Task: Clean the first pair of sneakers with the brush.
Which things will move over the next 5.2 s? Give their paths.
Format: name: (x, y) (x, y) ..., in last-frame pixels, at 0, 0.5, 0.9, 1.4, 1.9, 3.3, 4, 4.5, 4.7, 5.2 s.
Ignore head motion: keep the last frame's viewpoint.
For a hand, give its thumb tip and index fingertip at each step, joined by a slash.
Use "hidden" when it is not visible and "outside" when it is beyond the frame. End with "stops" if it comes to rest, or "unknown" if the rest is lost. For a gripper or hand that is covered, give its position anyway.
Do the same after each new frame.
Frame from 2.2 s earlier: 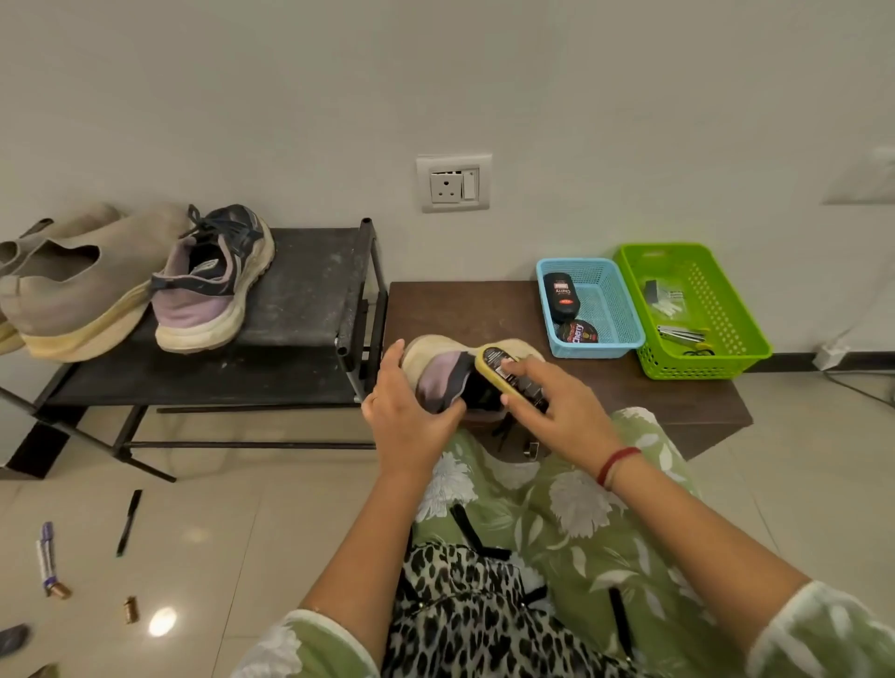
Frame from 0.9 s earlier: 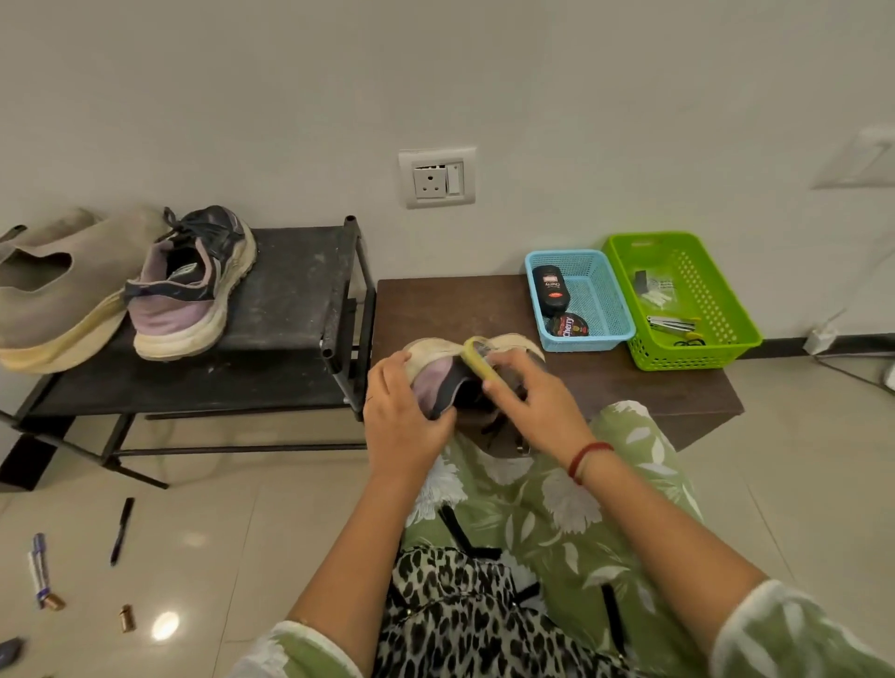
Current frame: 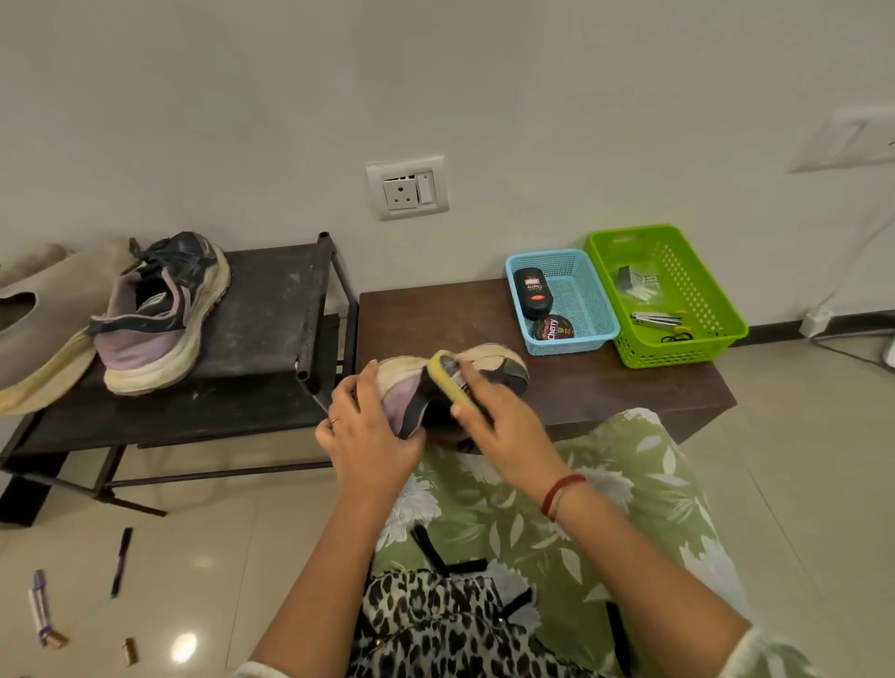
yellow shoe brush: (457, 386) (507, 382) (471, 378) (485, 376) (493, 374) (467, 395) (497, 368) (498, 366) (504, 359) (528, 373)
right hand: (457, 402)/(462, 356) (502, 384)/(510, 351) (465, 396)/(474, 350) (478, 377)/(483, 340) (488, 379)/(496, 371) (454, 396)/(478, 347) (490, 371)/(501, 352) (496, 373)/(507, 354) (496, 362)/(510, 344) (519, 373)/(535, 370)

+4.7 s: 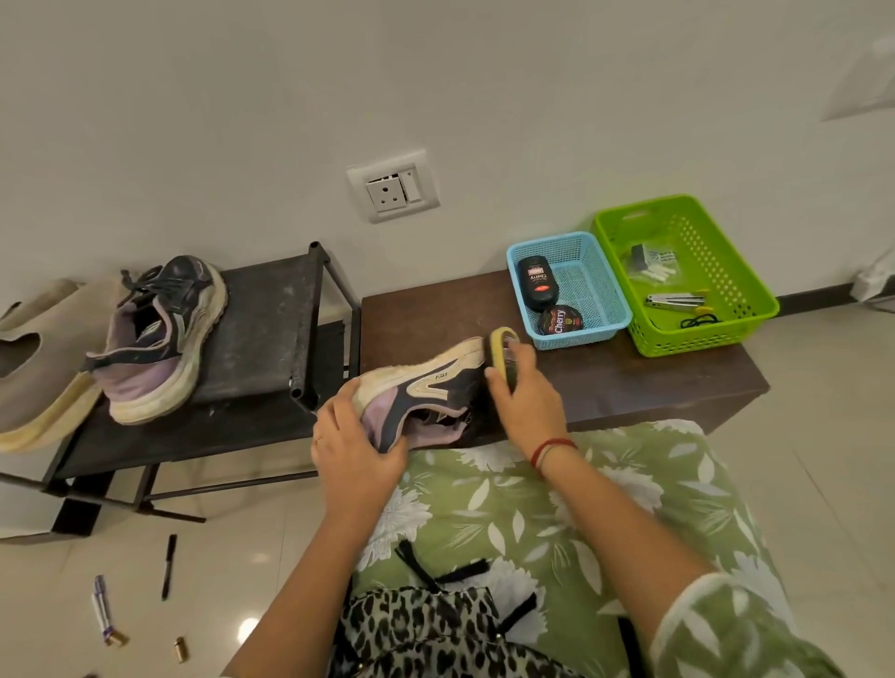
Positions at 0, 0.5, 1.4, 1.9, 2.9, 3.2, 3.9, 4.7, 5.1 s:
navy and lilac sneaker: (425, 396) (433, 392) (412, 400) (368, 444) (409, 361) (441, 345) (401, 363) (416, 368) (400, 366)
yellow shoe brush: (502, 362) (532, 372) (485, 364) (376, 409) (444, 298) (479, 299) (439, 310) (385, 323) (425, 300)
left hand: (409, 431)/(360, 385) (404, 433)/(354, 386) (414, 435)/(314, 374) (414, 443)/(286, 391) (434, 350)/(359, 250) (467, 349)/(417, 277) (427, 370)/(356, 301) (434, 366)/(387, 303) (419, 374)/(367, 306)
right hand: (492, 366)/(508, 345) (521, 374)/(539, 369) (475, 370)/(494, 341) (385, 432)/(359, 382) (454, 318)/(423, 263) (477, 324)/(469, 259) (454, 320)/(424, 281) (424, 307)/(373, 291) (447, 306)/(404, 275)

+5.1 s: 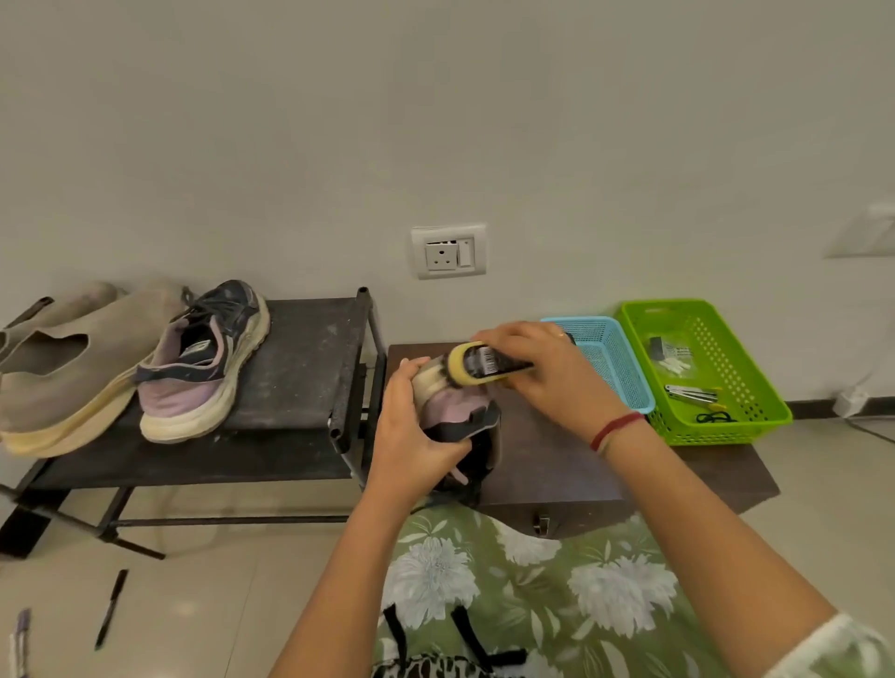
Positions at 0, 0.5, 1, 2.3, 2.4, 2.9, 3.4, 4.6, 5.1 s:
navy and lilac sneaker: (463, 422) (468, 427) (448, 420) (441, 450) (447, 442) (452, 466) (436, 481) (447, 474) (449, 470)
yellow shoe brush: (489, 362) (455, 378) (487, 364) (437, 395) (451, 388) (473, 423) (440, 439) (451, 426) (488, 417)
left hand: (479, 433)/(441, 360) (481, 428)/(449, 355) (468, 437)/(418, 368) (422, 433)/(382, 369) (439, 439)/(398, 379) (452, 494)/(391, 441) (449, 504)/(389, 450) (444, 513)/(389, 452) (446, 511)/(387, 450)
right hand: (509, 371)/(475, 337) (488, 379)/(446, 346) (489, 392)/(477, 338) (442, 421)/(432, 370) (453, 417)/(448, 374) (490, 434)/(467, 405) (467, 440)/(439, 421) (473, 415)/(438, 402) (509, 418)/(478, 392)

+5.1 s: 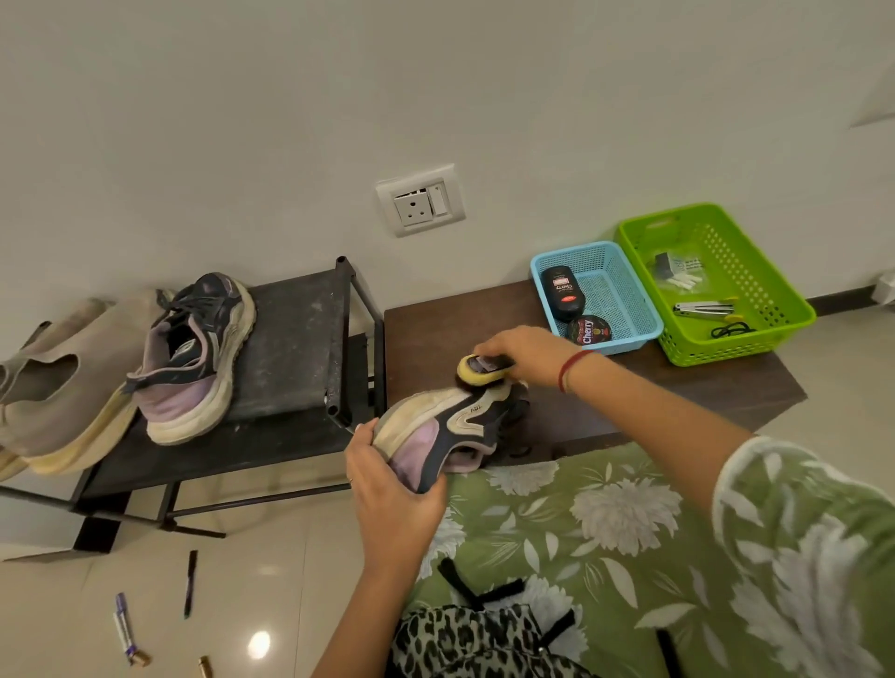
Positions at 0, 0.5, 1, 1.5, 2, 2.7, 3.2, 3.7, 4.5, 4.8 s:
navy and lilac sneaker: (446, 431) (443, 430) (441, 423) (447, 427) (443, 422) (444, 419) (447, 418) (443, 414) (444, 412) (446, 402)
yellow shoe brush: (485, 369) (473, 380) (502, 358) (501, 366) (525, 370) (535, 354) (544, 392) (533, 377) (552, 390) (557, 397)
left hand: (449, 470)/(380, 421) (443, 467)/(381, 419) (441, 467)/(378, 418) (445, 468)/(381, 417) (441, 465)/(375, 419) (434, 464)/(370, 422) (431, 466)/(371, 422) (430, 464)/(370, 422) (425, 458)/(361, 424) (414, 410)/(343, 409)
right hand: (507, 367)/(472, 346) (502, 388)/(467, 356) (520, 376)/(493, 340) (525, 383)/(495, 348) (546, 385)/(518, 357) (527, 359)/(534, 350) (544, 395)/(546, 372) (533, 378)/(535, 358) (555, 370)/(548, 374) (523, 423)/(549, 401)

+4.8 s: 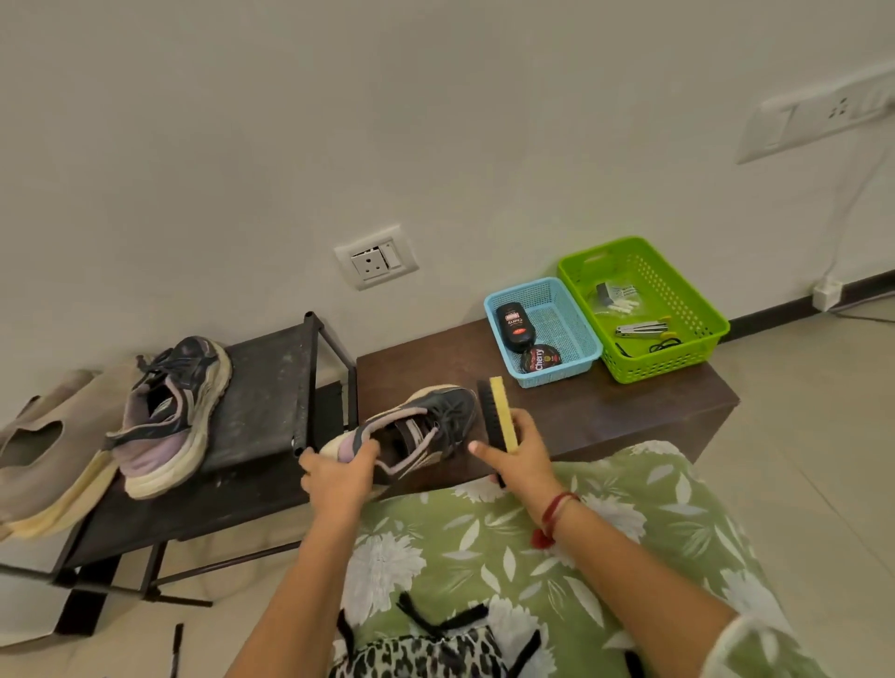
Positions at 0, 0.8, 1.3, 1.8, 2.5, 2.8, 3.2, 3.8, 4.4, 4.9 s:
navy and lilac sneaker: (403, 435) (433, 447) (439, 431) (417, 447) (397, 439) (399, 448) (392, 448) (402, 448) (397, 450) (411, 453)
yellow shoe brush: (498, 419) (444, 422) (472, 385) (473, 435) (431, 446) (442, 422) (438, 430) (446, 450) (437, 420) (433, 402)
left hand: (370, 443)/(307, 450) (383, 414)/(400, 397) (448, 441)/(432, 417) (428, 439)/(400, 480) (415, 449)/(431, 455) (410, 446)/(423, 463) (406, 457)/(418, 473) (409, 463)/(412, 495) (413, 458)/(403, 493) (414, 471)/(420, 487)
right hand: (469, 446)/(491, 423) (451, 458)/(433, 415) (465, 427)/(461, 371) (472, 412)/(469, 403) (411, 465)/(422, 421) (430, 416)/(427, 417) (427, 443)/(428, 413) (439, 462)/(435, 430) (425, 410)/(425, 401) (425, 397)/(425, 376)

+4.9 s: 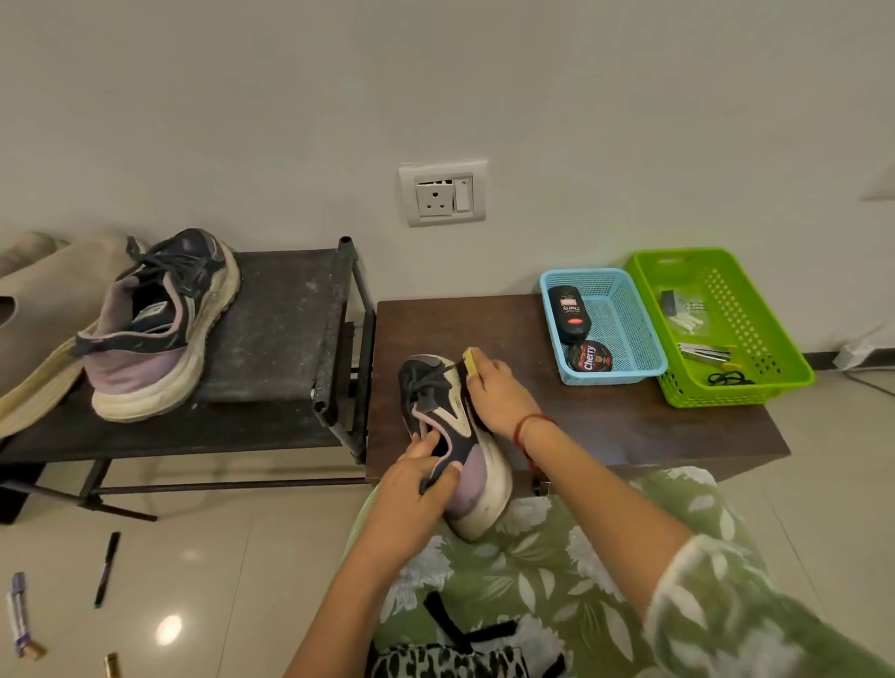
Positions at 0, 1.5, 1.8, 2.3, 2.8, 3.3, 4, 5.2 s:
navy and lilac sneaker: (453, 438) (435, 428) (416, 424) (417, 426) (432, 426) (434, 421) stops
yellow shoe brush: (475, 379) (520, 462) (473, 452) (473, 426) (466, 364) (468, 335) (485, 359) (479, 435)
left hand: (458, 461)/(455, 478) (436, 448)/(443, 477) (414, 443)/(426, 459) (407, 451)/(423, 433) (423, 451)/(439, 437) (424, 450)/(444, 452) (417, 445)/(422, 470) (431, 445)/(433, 477)
right hand: (471, 373)/(470, 347) (534, 483)/(510, 423) (491, 465)/(456, 422) (487, 449)/(461, 400) (474, 372)/(454, 337) (467, 337)/(452, 307) (476, 350)/(457, 325) (464, 453)/(455, 403)

